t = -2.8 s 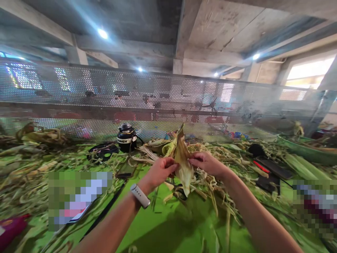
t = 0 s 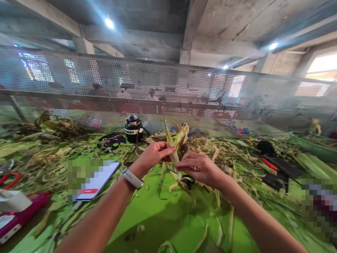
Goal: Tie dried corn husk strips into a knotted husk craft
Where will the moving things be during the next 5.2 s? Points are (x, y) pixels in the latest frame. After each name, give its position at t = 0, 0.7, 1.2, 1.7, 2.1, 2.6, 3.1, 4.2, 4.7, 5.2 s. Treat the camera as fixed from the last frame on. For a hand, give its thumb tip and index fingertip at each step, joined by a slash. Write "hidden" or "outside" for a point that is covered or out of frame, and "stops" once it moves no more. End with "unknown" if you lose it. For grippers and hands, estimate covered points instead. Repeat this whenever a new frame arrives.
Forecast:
narrow corn husk strip: (172, 149) (159, 141) (160, 142) (160, 141) (160, 141) (152, 137) (149, 134) (158, 141) (152, 139) (161, 145)
black-handled scissors: (185, 181) (184, 181) (184, 179) (185, 179) (185, 178) (185, 177) (183, 177) (198, 168) (189, 166) (183, 159)
left hand: (176, 149)/(176, 151) (168, 142)/(162, 139) (169, 144)/(166, 140) (171, 144)/(169, 142) (168, 142)/(167, 140) (162, 137)/(160, 134) (158, 135)/(156, 132) (166, 143)/(162, 137) (160, 137)/(154, 139) (168, 142)/(163, 145)
right hand: (182, 169)/(173, 165) (192, 181)/(192, 177) (190, 183)/(189, 180) (190, 183)/(190, 180) (190, 183)/(191, 180) (190, 184)/(190, 178) (190, 184)/(190, 178) (204, 172)/(201, 169) (184, 172)/(186, 171) (179, 164)/(180, 167)

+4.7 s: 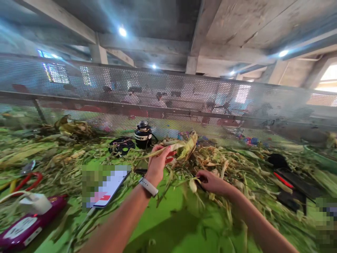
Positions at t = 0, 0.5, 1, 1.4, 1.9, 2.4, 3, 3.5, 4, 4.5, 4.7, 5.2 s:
narrow corn husk strip: (164, 150) (173, 156) (170, 156) (172, 159) (173, 161) (172, 161) (176, 168) (176, 168) (179, 165) (185, 167) (184, 168) (181, 159)
black-handled scissors: (199, 179) (194, 172) (194, 171) (195, 176) (199, 174) (205, 169) (200, 174) (199, 174) (201, 172) (208, 160) (207, 160) (204, 162)
left hand: (172, 148)/(166, 149) (180, 153)/(174, 156) (180, 154)/(176, 155) (178, 161)/(179, 161) (179, 165)/(177, 172) (176, 165)/(176, 174) (181, 176)/(179, 184) (183, 176)/(180, 184) (182, 173)/(179, 178) (185, 177)/(186, 166) (188, 175)/(185, 168) (185, 166)/(179, 164)
right hand: (194, 184)/(196, 183) (191, 177)/(191, 179) (188, 176)/(193, 180) (191, 182)/(196, 180) (192, 176)/(198, 179) (200, 171)/(203, 174) (196, 179)/(201, 178) (195, 179)/(201, 179) (195, 177)/(202, 177) (205, 162)/(201, 159) (204, 163)/(199, 162) (201, 165)/(199, 166)

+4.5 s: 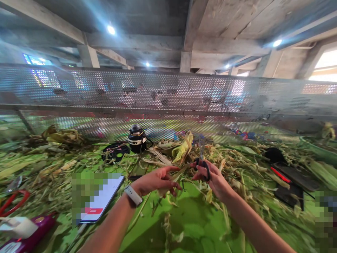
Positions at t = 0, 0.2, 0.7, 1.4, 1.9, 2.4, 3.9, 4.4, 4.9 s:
narrow corn husk strip: (179, 173) (178, 174) (175, 165) (176, 161) (178, 167) (175, 161) (182, 165) (178, 174) (188, 186)
black-handled scissors: (202, 164) (201, 165) (198, 166) (202, 166) (201, 172) (203, 174) (212, 169) (212, 178) (213, 178)
left hand: (178, 185)/(180, 170) (181, 182)/(180, 173) (178, 172)/(173, 170) (176, 166)/(174, 170) (182, 173)/(181, 175) (176, 163)/(179, 171) (183, 171)/(181, 172) (185, 171)/(183, 173) (196, 186)/(186, 188)
right hand: (198, 167)/(195, 164) (197, 169)/(193, 167) (195, 171)/(193, 171) (203, 175)/(203, 167) (197, 181)/(202, 177) (197, 181)/(202, 179) (211, 171)/(216, 174) (214, 173)/(217, 176) (190, 174)/(196, 179)

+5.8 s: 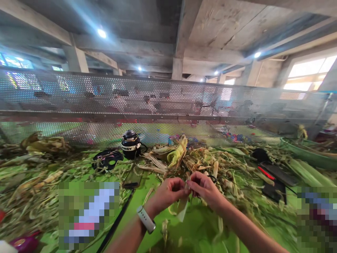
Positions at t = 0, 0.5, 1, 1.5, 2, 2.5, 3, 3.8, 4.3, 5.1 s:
narrow corn husk strip: (183, 202) (191, 211) (194, 206) (191, 213) (181, 194) (182, 188) (185, 188) stops
left hand: (192, 191)/(186, 195) (199, 219)/(193, 217) (199, 216)/(197, 223) (196, 206)/(190, 220) (186, 188)/(181, 201) (185, 187)/(184, 198) (190, 193)/(190, 193) (190, 192)/(185, 199) (191, 197)/(185, 199) (190, 197)/(185, 200)
right hand: (187, 181)/(191, 185) (191, 191)/(194, 196) (195, 188)/(196, 195) (192, 190)/(193, 197) (193, 202)/(184, 192) (186, 204)/(183, 203) (186, 198)/(187, 200) (189, 194)/(191, 204) (190, 194)/(193, 202) (191, 197)/(191, 198)

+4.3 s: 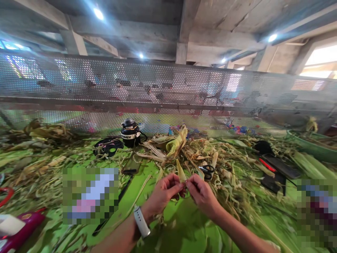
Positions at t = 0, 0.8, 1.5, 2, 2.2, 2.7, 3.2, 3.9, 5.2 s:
right hand: (186, 182)/(189, 190) (187, 185)/(187, 186) (188, 183)/(187, 186) (185, 183)/(189, 186) (186, 181)/(190, 183) (187, 181)/(191, 191) (186, 182)/(189, 192) (187, 185)/(185, 184) (189, 180)/(191, 191)

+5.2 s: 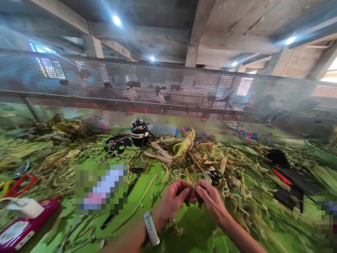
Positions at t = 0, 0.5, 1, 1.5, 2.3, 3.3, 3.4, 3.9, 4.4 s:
left hand: (195, 189)/(191, 192) (195, 189)/(190, 192) (193, 189)/(190, 191) (195, 190)/(191, 192) (190, 188)/(186, 186) (190, 188)/(187, 186) (190, 189)/(187, 186) (194, 191)/(193, 194) (190, 190)/(187, 189)
right hand: (195, 185)/(197, 196) (193, 187)/(197, 197) (194, 190)/(195, 197) (195, 191)/(196, 198) (194, 191)/(190, 191) (194, 188)/(191, 190) (195, 188)/(192, 190) (195, 187)/(194, 183) (191, 189)/(190, 191)

